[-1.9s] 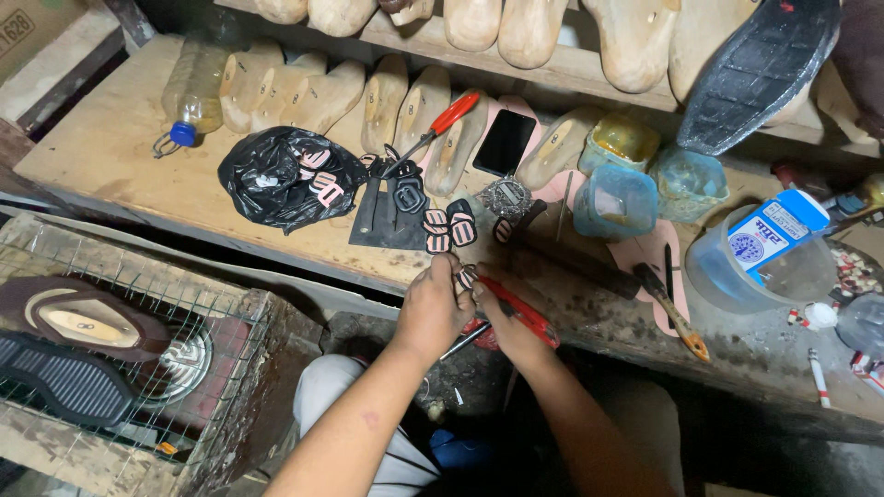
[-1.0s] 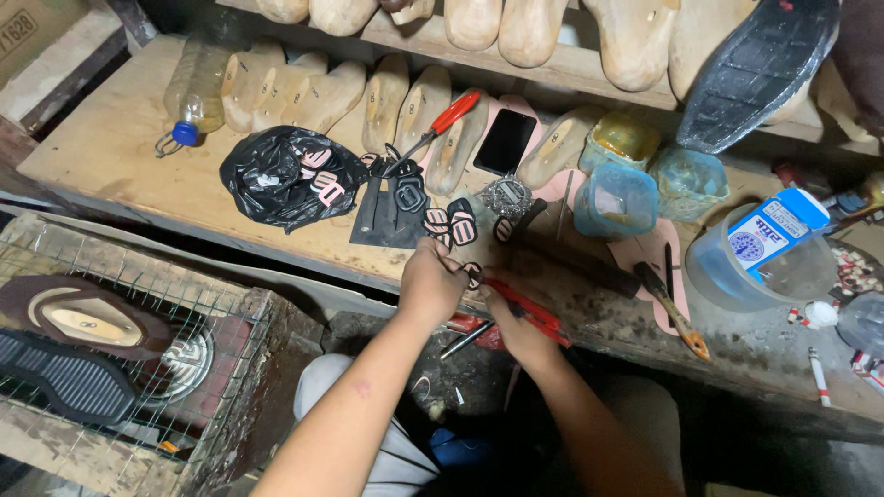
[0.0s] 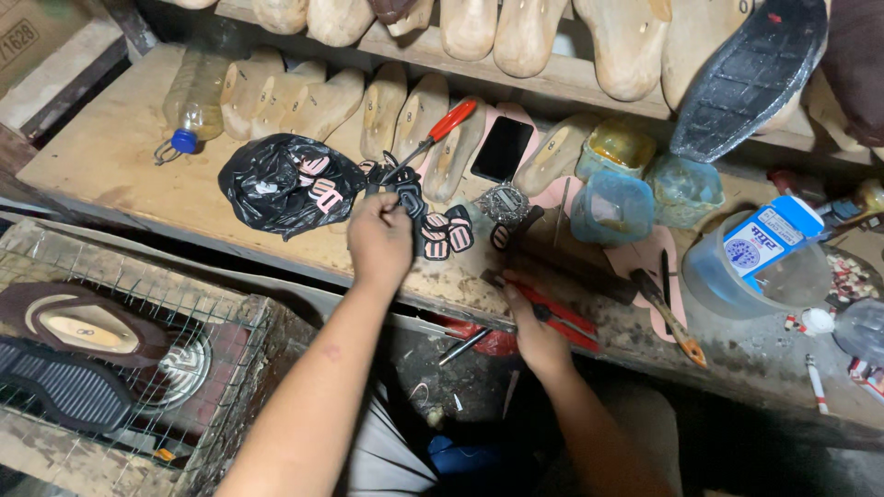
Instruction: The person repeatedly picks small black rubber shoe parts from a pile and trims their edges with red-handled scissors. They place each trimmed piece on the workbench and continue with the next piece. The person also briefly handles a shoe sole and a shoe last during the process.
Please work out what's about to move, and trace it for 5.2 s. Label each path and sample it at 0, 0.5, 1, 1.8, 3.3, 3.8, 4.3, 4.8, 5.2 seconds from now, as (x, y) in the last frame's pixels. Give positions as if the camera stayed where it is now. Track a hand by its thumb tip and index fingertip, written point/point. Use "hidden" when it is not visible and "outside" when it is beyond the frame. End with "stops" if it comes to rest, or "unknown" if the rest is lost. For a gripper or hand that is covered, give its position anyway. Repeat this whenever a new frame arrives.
red utility knife: (544, 312) (543, 313) (541, 313) (541, 309) (516, 312) (529, 320) (523, 322) (534, 320) (524, 322)
black and pink rubber buckle piece: hidden hidden (305, 202) (427, 264) (468, 288) stops
black and pink rubber buckle piece: (329, 202) (329, 202) (329, 204) (340, 227) stops
left hand: (399, 208)/(396, 200) (300, 199)/(282, 181) (319, 197)/(317, 193) (420, 264)/(425, 252) (463, 305)/(457, 294) (464, 289)/(460, 264) (457, 284)/(452, 270) (456, 283)/(462, 282) (458, 282)/(460, 282)
right hand: (513, 291)/(512, 282) (511, 291)/(508, 278) (508, 294)/(507, 279) (507, 290)/(506, 280) (486, 296)/(486, 285) (491, 301)/(490, 285) (490, 304)/(489, 290) (497, 301)/(497, 283) (485, 304)/(484, 285)

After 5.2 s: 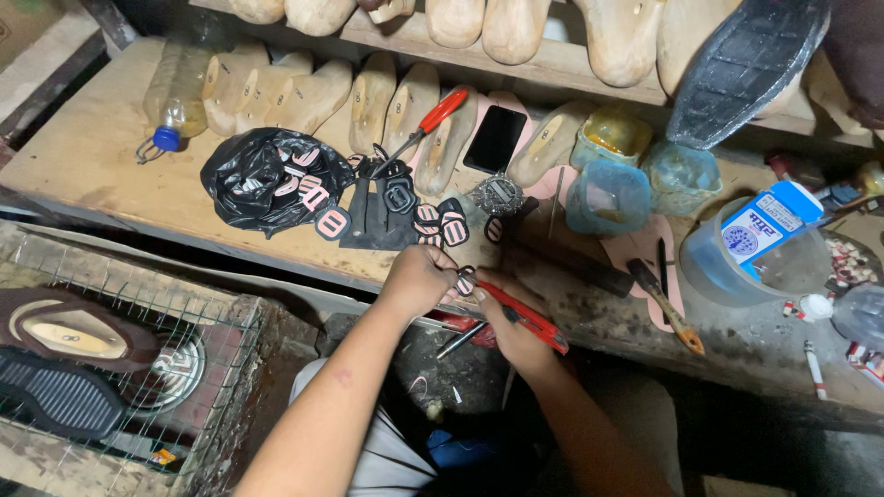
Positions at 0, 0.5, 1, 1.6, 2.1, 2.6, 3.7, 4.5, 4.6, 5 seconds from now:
red utility knife: (521, 315) (513, 319) (506, 312) (527, 313) (518, 322) (544, 312) (417, 224) (425, 214) stops
black ribbed shoe sole: (50, 392) (50, 392) (50, 392) (50, 392) (50, 392) (50, 392) outside outside outside outside
left hand: (453, 275)/(456, 275) (461, 272)/(456, 275) (456, 296)/(457, 287) (459, 283)/(448, 266) (462, 272)/(448, 265) (462, 276)/(459, 274) (149, 368)/(99, 366) outside outside outside
right hand: (482, 298)/(480, 278) (477, 300)/(477, 281) (478, 296)/(475, 277) (491, 298)/(489, 282) (489, 308)/(481, 287) (508, 298)/(509, 284) (434, 206)/(421, 191) (363, 341)/(361, 326) (363, 345)/(363, 331) (372, 358)/(368, 341)

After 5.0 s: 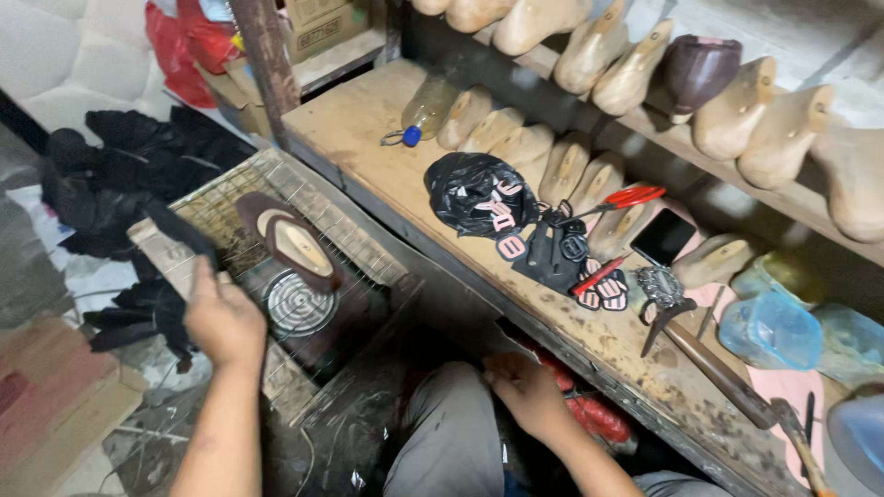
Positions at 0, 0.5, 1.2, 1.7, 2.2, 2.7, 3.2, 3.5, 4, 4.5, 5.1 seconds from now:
red utility knife: (598, 275) (598, 275) (598, 275) (598, 275) (598, 275) (598, 275) (598, 275) (596, 287) (672, 324) (658, 376) (623, 358)
black ribbed shoe sole: (184, 236) (262, 274) (273, 288) stops
black and pink rubber buckle piece: hidden hidden hidden hidden hidden hidden (537, 314) (560, 342) (576, 328) (584, 334) (586, 333)
left hand: (220, 276)/(199, 252) (311, 314)/(301, 313) (478, 359)/(478, 334) (487, 236)/(480, 195) (502, 218)/(511, 208) (505, 224)/(510, 200) (534, 312)/(537, 308) (555, 343)/(557, 337) (574, 333)/(571, 318) (577, 346)/(576, 332) (575, 345)/(576, 333)
right hand: (492, 378)/(489, 363) (484, 385)/(478, 375) (629, 355)/(630, 346) (616, 373)/(613, 358) (617, 375)/(617, 359) (612, 370)/(615, 356) (615, 315)/(610, 286) (605, 288)/(600, 276) (674, 334)/(682, 323) (627, 356)/(630, 340) (596, 338)/(596, 328)

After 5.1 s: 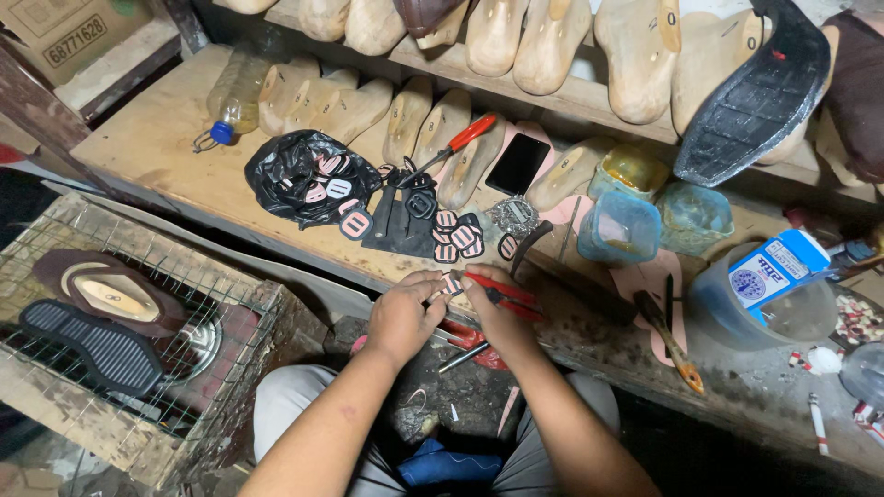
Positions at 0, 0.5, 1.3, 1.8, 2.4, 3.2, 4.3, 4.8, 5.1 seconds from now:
red utility knife: (500, 294) (501, 297) (500, 297) (499, 304) (469, 326) (491, 310) (502, 308) (505, 312) (504, 317)
left hand: (443, 299)/(444, 286) (442, 300)/(444, 289) (448, 296)/(447, 278) (444, 298)/(441, 289) (443, 301)/(440, 292) (438, 287)/(434, 276) (445, 276)/(435, 265) (444, 267)/(431, 257) (443, 269)/(432, 263)
right hand: (467, 284)/(469, 273) (468, 286)/(468, 274) (468, 292)/(465, 281) (465, 293)/(467, 279) (448, 304)/(442, 289) (462, 298)/(462, 283) (477, 305)/(472, 286) stops

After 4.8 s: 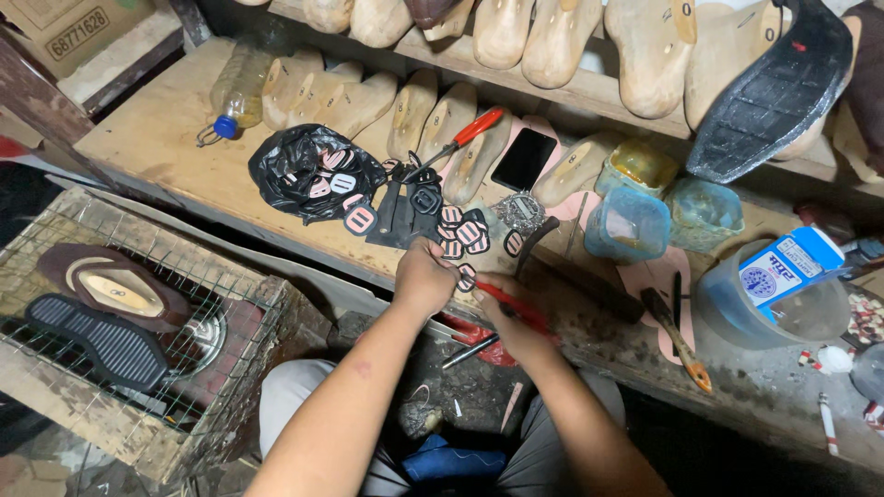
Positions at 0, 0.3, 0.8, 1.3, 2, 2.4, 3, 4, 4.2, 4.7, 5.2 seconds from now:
red utility knife: (512, 308) (512, 313) (534, 292) (533, 259) hidden hidden (531, 236) stops
red-handled scissors: (460, 139) (460, 139) (460, 139) (460, 139) (460, 139) (461, 138) (466, 324) (483, 349) (483, 349) (468, 408) (468, 407)
black and pink rubber buckle piece: (466, 277) (466, 277) (463, 277) (464, 277) (464, 281) (464, 277) (427, 311) (450, 375) (448, 372) (409, 327) (397, 329)
left hand: (451, 262)/(438, 252) (451, 264)/(439, 258) (456, 273)/(452, 249) (455, 274)/(467, 252) (454, 282)/(470, 257) (460, 278)/(470, 268) (414, 326)/(412, 306) (433, 372)/(434, 358) (428, 371)/(433, 355) (391, 322)/(393, 314) (375, 322)/(382, 311)
right hand: (484, 300)/(480, 279) (486, 305)/(482, 286) (515, 275)/(517, 260) (554, 243)/(549, 240) (504, 167)/(487, 139) (483, 134)/(474, 124) (478, 334)/(474, 338) (454, 383)/(471, 361) (458, 385)/(472, 359) (472, 438)/(459, 432) (470, 429)/(461, 424)

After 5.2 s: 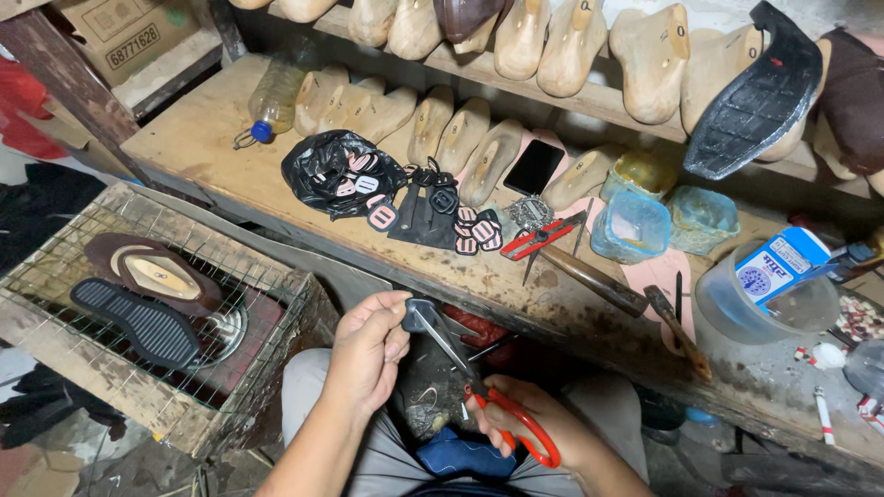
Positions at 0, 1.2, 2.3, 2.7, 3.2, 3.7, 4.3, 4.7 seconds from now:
left hand: (398, 307)/(405, 298) (403, 314)/(409, 305) (406, 312)/(413, 307) (403, 305)/(409, 313) (405, 308)/(416, 321) (407, 310)/(417, 325) (401, 307)/(402, 313) (405, 312)/(415, 310)
right hand: (485, 410)/(475, 408) (475, 416)/(484, 419) (476, 418)/(473, 415) (483, 416)/(476, 409) (476, 410)/(484, 420) (476, 418)/(487, 422) (471, 432)/(495, 421) (476, 419)/(470, 409)

